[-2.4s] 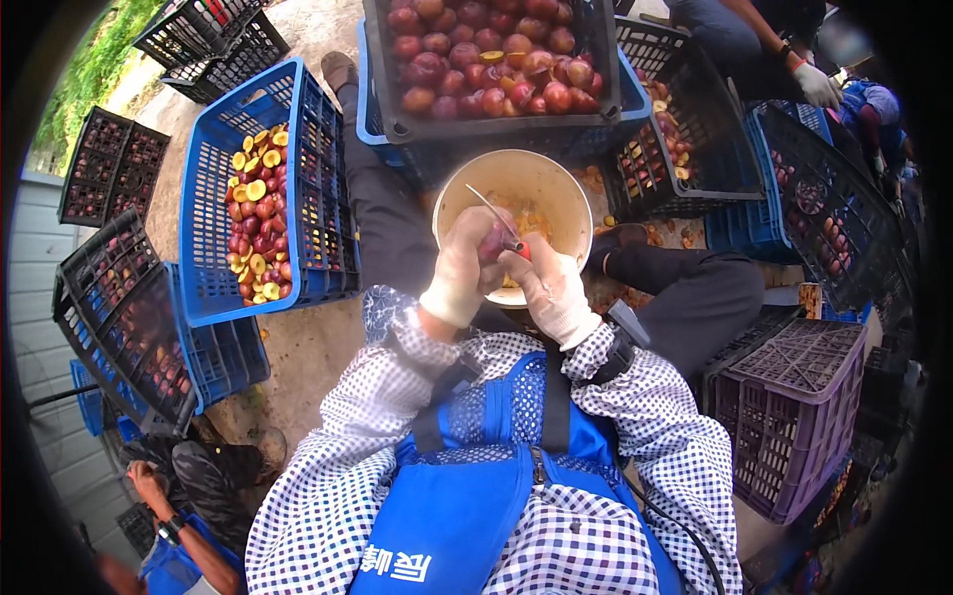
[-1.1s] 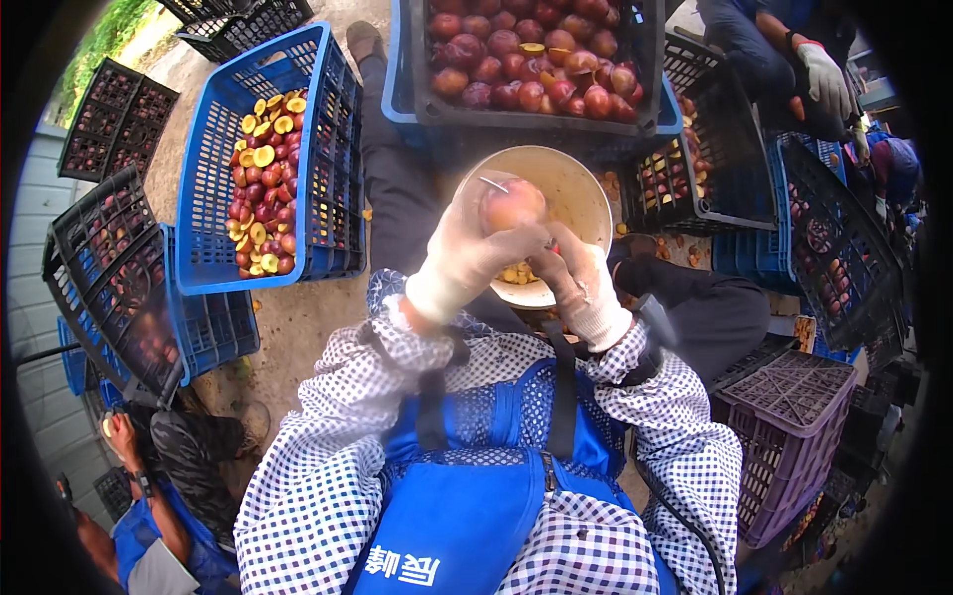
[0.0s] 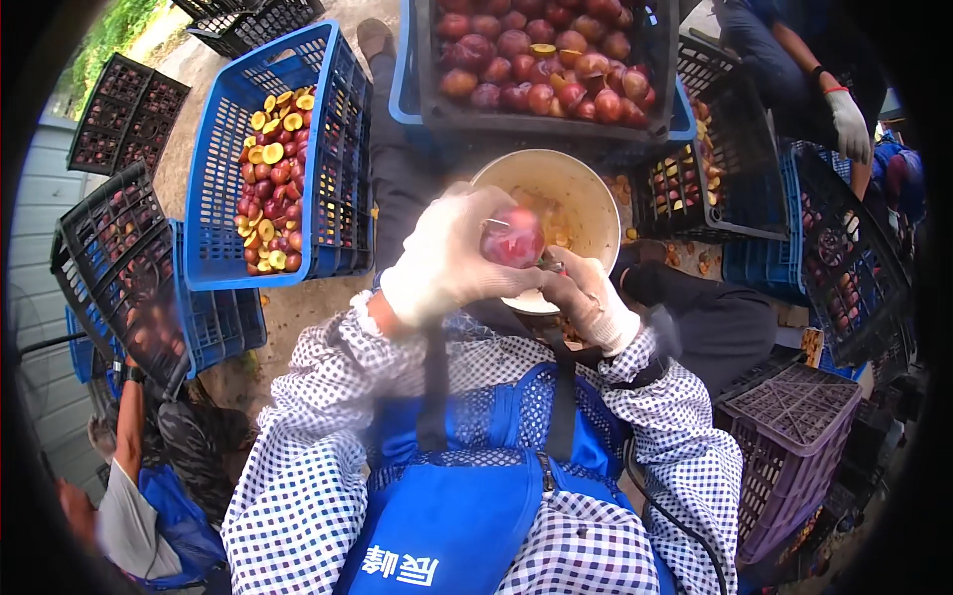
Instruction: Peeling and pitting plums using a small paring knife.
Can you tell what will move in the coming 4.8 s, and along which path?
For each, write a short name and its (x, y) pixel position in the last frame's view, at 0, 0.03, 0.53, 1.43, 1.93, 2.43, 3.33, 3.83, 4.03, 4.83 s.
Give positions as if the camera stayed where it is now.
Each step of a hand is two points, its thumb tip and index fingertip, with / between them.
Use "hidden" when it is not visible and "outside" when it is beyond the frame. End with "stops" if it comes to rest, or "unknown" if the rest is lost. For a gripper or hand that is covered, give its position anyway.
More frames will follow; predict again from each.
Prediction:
red-handled paring knife: (542, 256) (542, 259) (599, 163) (553, 185) (541, 182) (561, 217) (578, 240) (632, 225) (583, 221) (527, 236)
red plum: (511, 238) (509, 238) (521, 213) (545, 246) (524, 264) (370, 173) hidden hidden hidden hidden
dark purple plum: hidden hidden hidden hidden hidden hidden hidden (533, 181) (526, 211) (514, 252)
left hand: (526, 268)/(511, 213) (523, 271)/(509, 217) (510, 187)/(538, 150) (531, 203)/(558, 220) (526, 237)/(549, 231) (330, 133)/(380, 138) (487, 86)/(476, 57) (499, 139)/(548, 154) (487, 167)/(542, 182) (507, 218)/(523, 228)
right hand: (531, 300)/(521, 270) (536, 303)/(526, 274) (579, 195)/(561, 184) (545, 205)/(556, 225) (526, 203)/(531, 220) (535, 228)/(530, 232) (560, 236)/(550, 247) (638, 234)/(595, 233) (569, 247)/(561, 255) (519, 267)/(526, 273)

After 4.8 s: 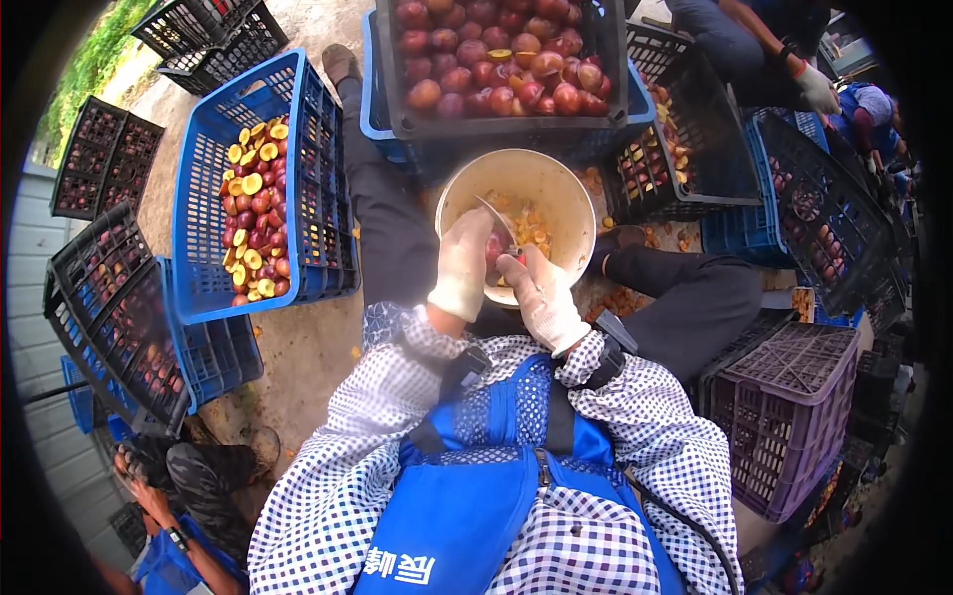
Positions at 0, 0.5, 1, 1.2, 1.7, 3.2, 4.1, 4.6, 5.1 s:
red-handled paring knife: (506, 234) (505, 240) (498, 233) (512, 246) (510, 233) (575, 186) (538, 155) (524, 188) (490, 182)
dark purple plum: (496, 250) (478, 218) (481, 215) (486, 224) (480, 213) (492, 205) (517, 214) (509, 234) (483, 258)
left hand: (485, 217)/(502, 227) (428, 178)/(479, 176) (447, 186)/(493, 187) (503, 233)/(489, 205) (491, 222)/(497, 191) (479, 194)/(508, 174) (507, 194)/(509, 171) (483, 199)/(515, 217) (464, 237)/(493, 222)
right hand: (502, 263)/(510, 269) (497, 263)/(516, 268) (489, 258)/(493, 244) (494, 264)/(493, 238) (498, 257)/(492, 220) (557, 205)/(549, 215) (513, 167)/(516, 177) (516, 189)/(521, 192) (474, 204)/(482, 208)

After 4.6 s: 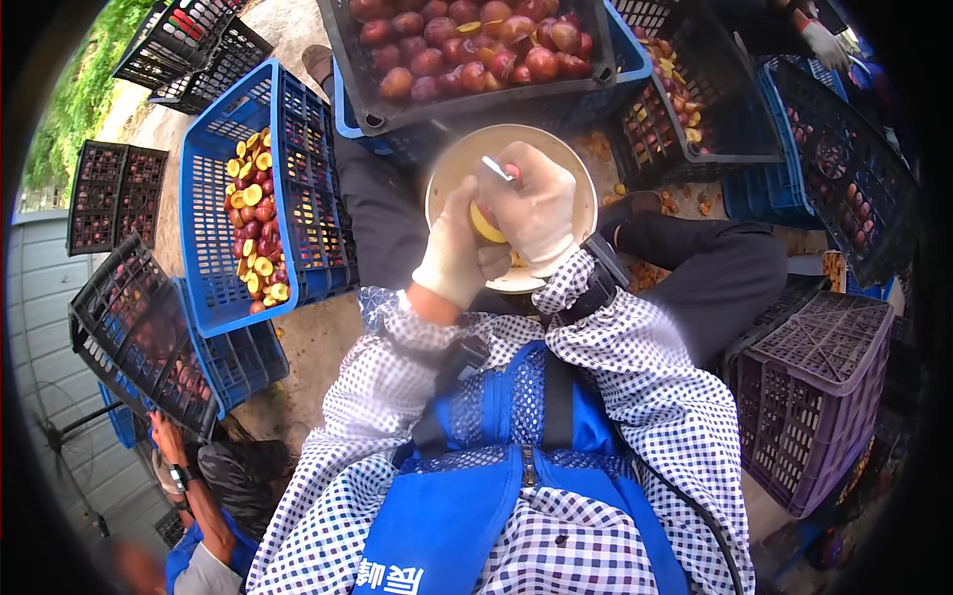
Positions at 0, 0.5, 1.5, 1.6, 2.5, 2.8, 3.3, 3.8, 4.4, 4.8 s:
red-handled paring knife: (496, 167) (455, 167) (557, 213) (554, 216) (560, 156) (500, 196) (489, 214) (516, 224) (491, 227) (499, 229)
dark purple plum: (488, 217) (459, 248) hidden hidden hidden hidden hidden hidden hidden hidden
red plum: hidden hidden hidden hidden (465, 148) (479, 202) (473, 226) (454, 204) (459, 213) (463, 212)
left hand: (458, 183)/(497, 196) (435, 229)/(472, 206) (566, 28)/outside (541, 2)/outside (416, 113)/(484, 121) (430, 162)/(494, 184) (446, 199)/(463, 198) (398, 182)/(464, 173) (461, 211)/(478, 198) (483, 229)/(474, 193)
right hand: (486, 169)/(493, 171) (438, 194)/(452, 195) (537, 221)/(541, 231) (537, 223)/(536, 232) (546, 185)/(545, 191) (491, 226)/(514, 230) (478, 237)/(499, 235) (511, 251)/(522, 250) (494, 262)/(485, 249) (491, 249)/(494, 240)

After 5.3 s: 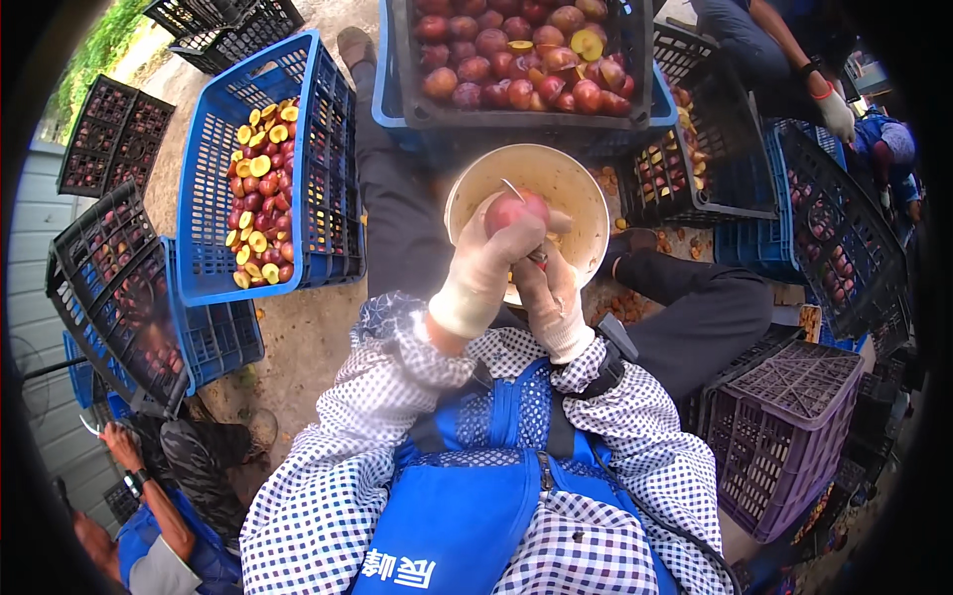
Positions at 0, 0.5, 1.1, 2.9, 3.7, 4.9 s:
red-handled paring knife: (532, 235) (538, 256) (562, 148) (586, 239) (606, 198) (556, 245)
red plum: (515, 217) (508, 221) (508, 197) hidden hidden hidden
red-orange plum: hidden hidden hidden hidden (494, 151) (487, 217)
left hand: (537, 234)/(535, 194) (537, 244)/(522, 206) (502, 197)/(513, 158) (609, 44)/(596, 22) (457, 121)/(509, 131) (472, 193)/(508, 196)
right hand: (505, 270)/(515, 243) (508, 288)/(508, 244) (543, 173)/(536, 180) (568, 244)/(562, 253) (593, 207)/(571, 212) (543, 270)/(522, 281)

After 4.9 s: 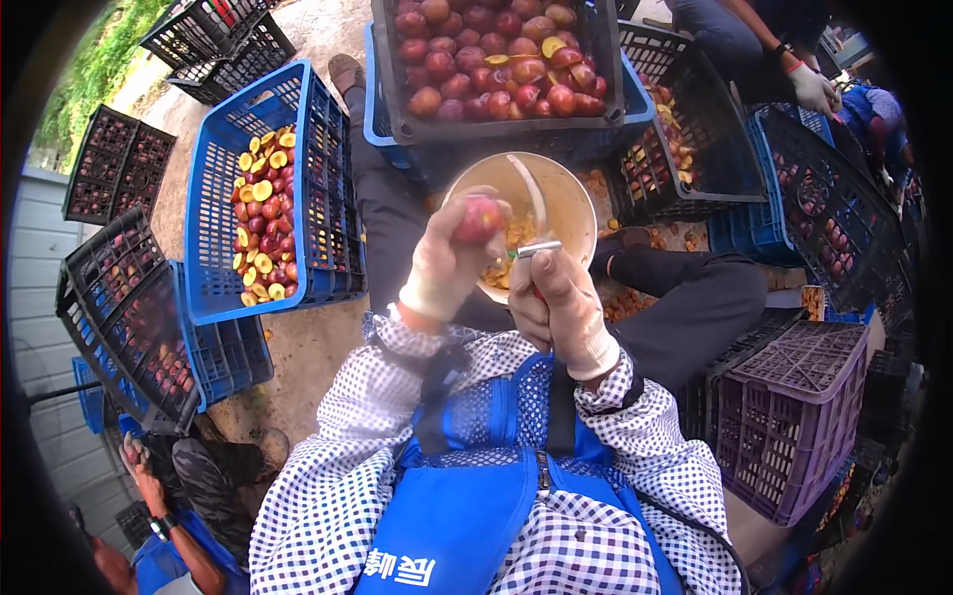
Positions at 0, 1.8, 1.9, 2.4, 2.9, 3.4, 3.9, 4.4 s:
red-handled paring knife: (541, 237) (544, 249) (545, 251) (538, 248) (598, 186) (551, 167) (526, 177) (605, 184)
red-orange plum: (476, 219) (516, 225) (516, 227) (501, 233) (493, 205) (520, 210) (511, 231) (538, 216)
left hand: (460, 197)/(496, 198) (544, 245)/(529, 207) (545, 249)/(524, 208) (525, 260)/(512, 220) (484, 213)/(508, 177) (528, 209)/(513, 168) (493, 188)/(527, 214) (547, 199)/(554, 206)
right hand: (529, 260)/(511, 274) (516, 283)/(506, 246) (514, 290)/(506, 248) (531, 299)/(523, 265) (579, 203)/(566, 209) (526, 175)/(519, 180) (503, 183)/(519, 184) (586, 174)/(574, 179)

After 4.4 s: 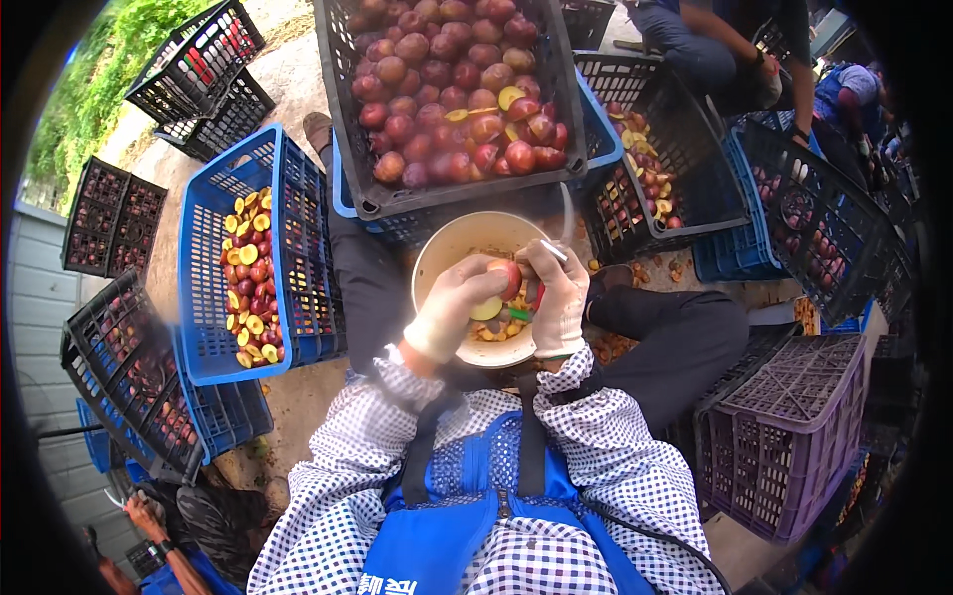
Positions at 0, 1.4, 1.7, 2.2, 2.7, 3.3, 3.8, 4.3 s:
red-handled paring knife: (563, 247) (568, 283) (560, 286) (550, 262) (481, 288) (503, 292) (485, 320) (470, 316)
deep red plum: hidden hidden hidden (429, 164) (465, 292) (469, 302) (446, 302) (449, 304)
left hand: (502, 271)/(514, 273) (564, 127)/(516, 85) (406, 145)/(407, 123) (403, 138)/(445, 148) (425, 249)/(483, 275) (479, 303)/(489, 296) (419, 300)/(465, 280) (450, 311)/(468, 288)
right hand: (541, 240)/(531, 244) (547, 279)/(542, 289) (540, 279)/(533, 290) (544, 269)/(529, 260) (472, 313)/(496, 315) (496, 318)/(488, 329) (483, 347)/(497, 344) (460, 341)/(467, 326)

